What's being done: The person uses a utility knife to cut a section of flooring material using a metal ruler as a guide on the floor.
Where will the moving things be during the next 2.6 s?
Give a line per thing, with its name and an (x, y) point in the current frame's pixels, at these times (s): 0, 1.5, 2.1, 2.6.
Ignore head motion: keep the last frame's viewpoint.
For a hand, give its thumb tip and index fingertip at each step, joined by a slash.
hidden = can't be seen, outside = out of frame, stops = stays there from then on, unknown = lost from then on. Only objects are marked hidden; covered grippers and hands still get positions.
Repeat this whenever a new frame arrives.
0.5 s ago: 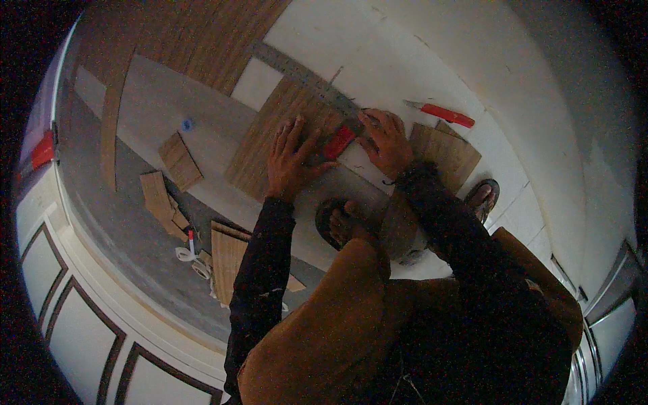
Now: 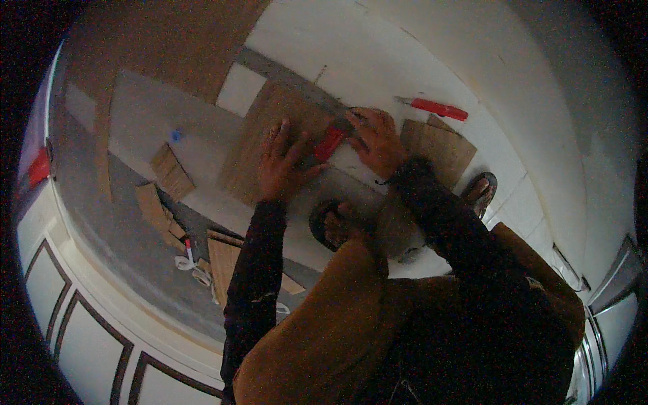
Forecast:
left hand: (322, 165)/(310, 135) (329, 175)/(317, 145) (344, 162)/(328, 143) (346, 162)/(330, 143)
right hand: (352, 142)/(349, 115) (359, 156)/(353, 128) (368, 153)/(360, 130) (374, 149)/(364, 133)

